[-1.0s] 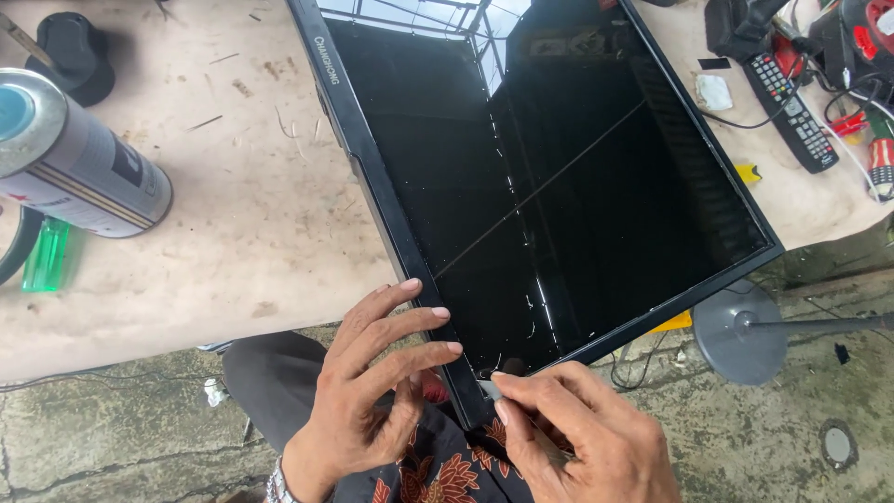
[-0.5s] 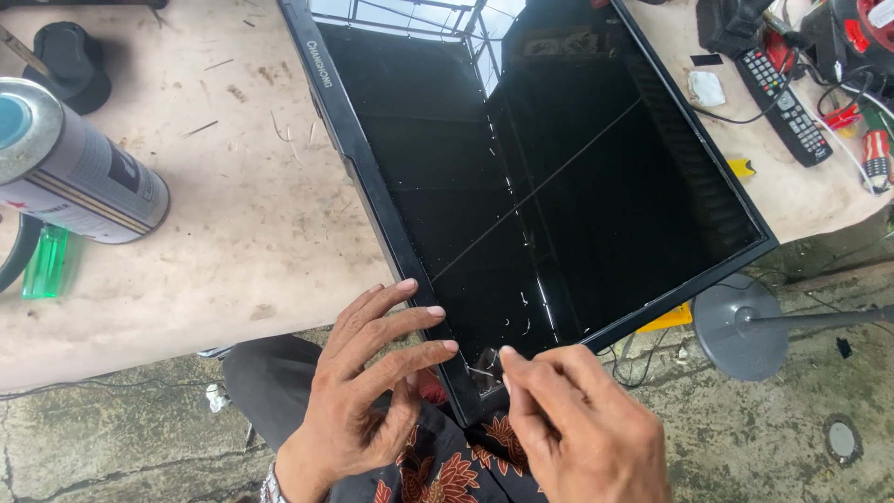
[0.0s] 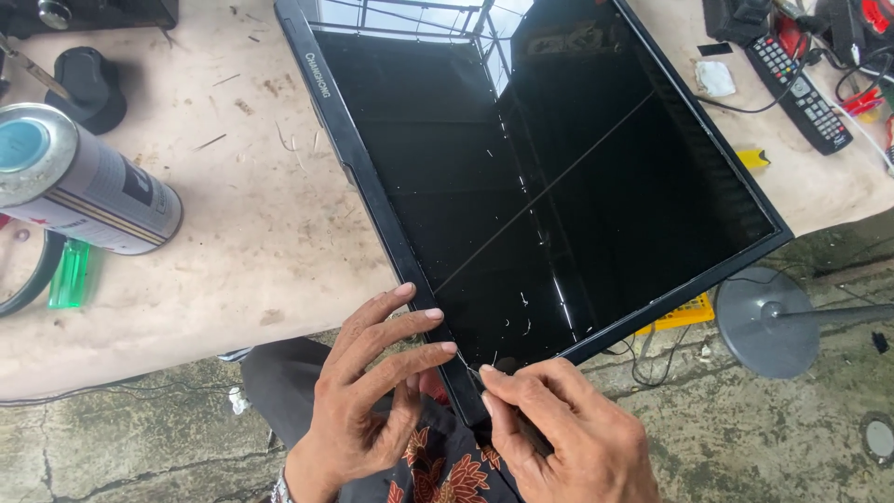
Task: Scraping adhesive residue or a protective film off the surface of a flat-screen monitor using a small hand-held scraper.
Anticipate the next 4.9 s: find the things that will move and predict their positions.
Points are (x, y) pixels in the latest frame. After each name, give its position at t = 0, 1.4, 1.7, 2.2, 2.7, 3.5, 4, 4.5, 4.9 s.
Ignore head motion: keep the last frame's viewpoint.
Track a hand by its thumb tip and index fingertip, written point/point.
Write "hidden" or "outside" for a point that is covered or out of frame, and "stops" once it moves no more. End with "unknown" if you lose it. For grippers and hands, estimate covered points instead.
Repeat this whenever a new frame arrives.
small flat metal scraper blade: (478, 380) (683, 300) (520, 299) (472, 331) (487, 336) (583, 402) (480, 302) (461, 309) (459, 313)
left hand: (407, 369)/(452, 353) (537, 239)/(505, 165) outside (498, 416)/(434, 337) (462, 375)/(430, 309) (489, 366)/(523, 358) (475, 338)/(455, 256) (459, 283)/(457, 280) (458, 288)/(455, 286)
right hand: (485, 400)/(483, 375) (700, 313)/(690, 280) (547, 297)/(531, 284) (485, 328)/(469, 318) (517, 352)/(498, 316) (553, 343)/(499, 349) (493, 350)/(488, 330) (481, 358)/(466, 332) (488, 374)/(479, 354)

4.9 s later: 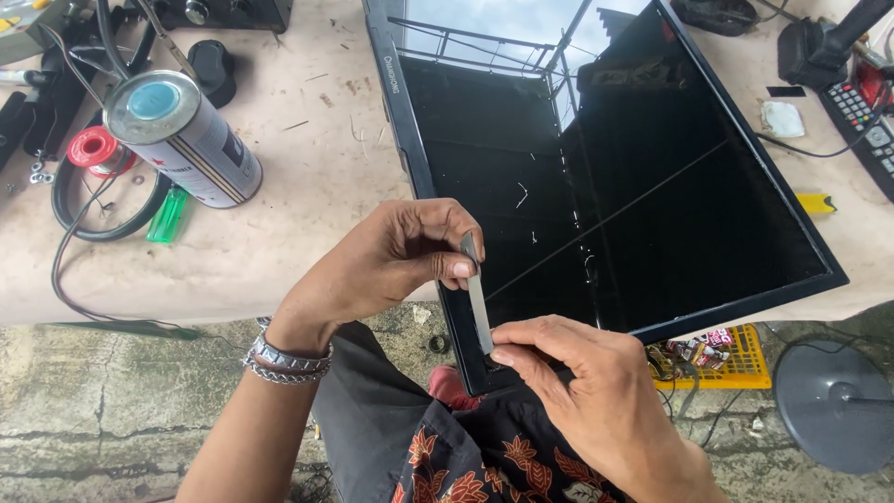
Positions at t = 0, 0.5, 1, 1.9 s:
small flat metal scraper blade: (478, 295) (477, 295) (473, 286) (468, 277)
left hand: (479, 269)/(477, 266) (482, 268)/(477, 267) (478, 259)/(474, 263) (471, 245)/(470, 244)
right hand: (497, 360)/(491, 338) (489, 347)/(485, 343) (482, 342)/(477, 343) (469, 331)/(468, 328)

